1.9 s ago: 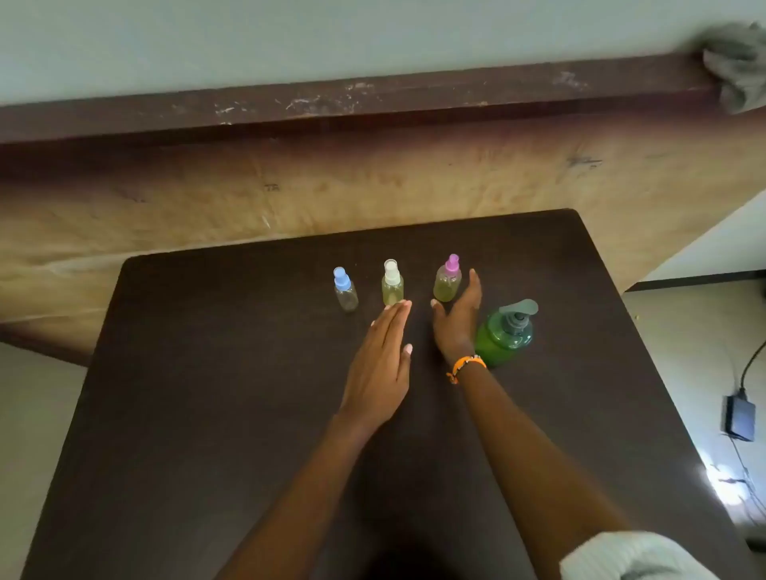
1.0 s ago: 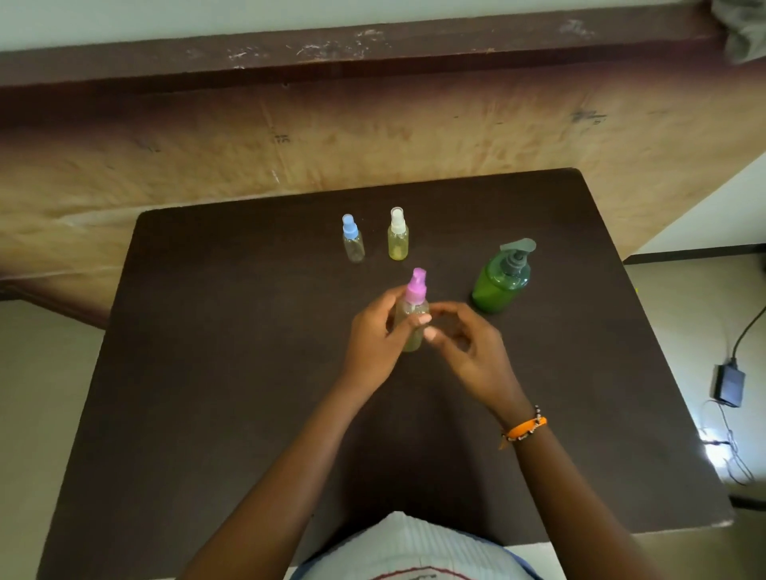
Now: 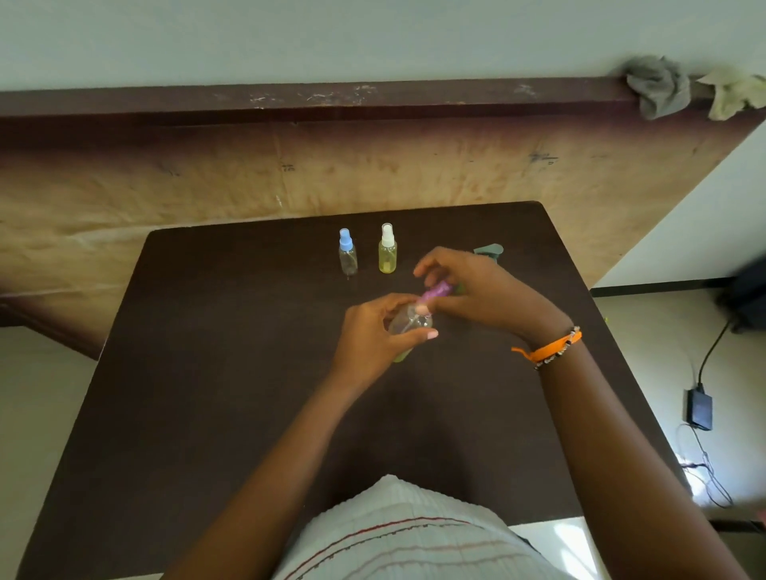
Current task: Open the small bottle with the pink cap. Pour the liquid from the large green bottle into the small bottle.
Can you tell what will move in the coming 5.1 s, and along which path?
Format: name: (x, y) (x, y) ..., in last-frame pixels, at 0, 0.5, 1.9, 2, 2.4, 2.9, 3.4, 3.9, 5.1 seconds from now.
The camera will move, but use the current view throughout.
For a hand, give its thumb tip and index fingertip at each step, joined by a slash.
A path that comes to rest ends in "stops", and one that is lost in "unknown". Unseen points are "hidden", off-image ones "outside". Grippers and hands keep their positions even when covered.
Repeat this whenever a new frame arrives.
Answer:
small clear plastic bottle: (407, 330) (410, 330) (433, 345) (435, 347) (435, 350) (435, 349) (432, 344) (430, 333) (441, 307)
pink spray cap with tube: (437, 292) (440, 289) (522, 345) (520, 345) (512, 346) (512, 345) hidden hidden hidden
large green pump bottle: (486, 258) (486, 258) (486, 258) (486, 258) (486, 258) (486, 258) (486, 258) (478, 284) (470, 323)
left hand: (437, 332)/(426, 302) (441, 331)/(427, 300) (441, 341)/(434, 321) (443, 343)/(436, 323) (443, 345)/(437, 326) (443, 346)/(437, 326) (440, 344)/(435, 323) (438, 335)/(433, 313) (461, 321)/(452, 284)
right hand: (417, 302)/(414, 283) (433, 299)/(424, 292) (511, 349)/(524, 341) (507, 347)/(524, 340) (499, 346)/(522, 337) (493, 345)/(521, 334) (487, 316)/(515, 299) (461, 302)/(486, 269) (473, 255)/(452, 291)

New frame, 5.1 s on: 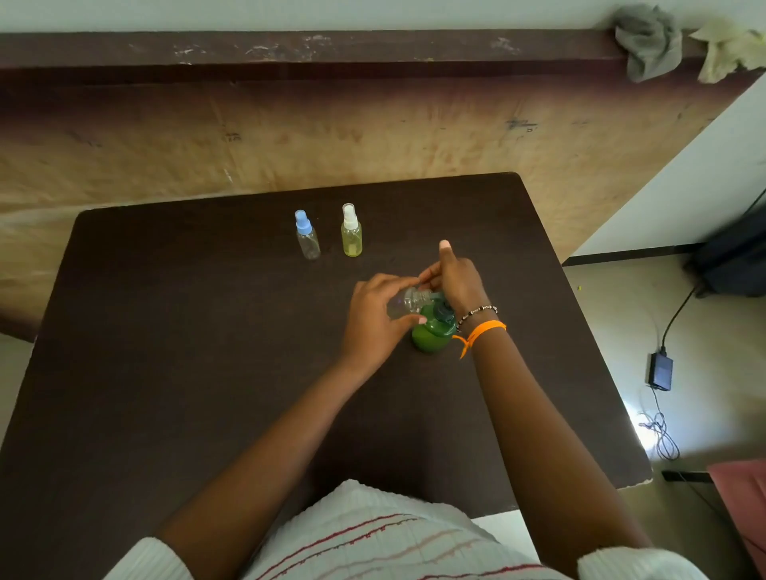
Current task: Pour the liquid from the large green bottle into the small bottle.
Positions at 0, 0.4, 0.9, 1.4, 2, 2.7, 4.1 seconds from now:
right hand: (441, 241)/(418, 282) (448, 247)/(430, 282) (443, 249)/(427, 284) (431, 249)/(418, 283) (426, 249)/(415, 282) (431, 254)/(422, 280) (433, 265)/(424, 283)

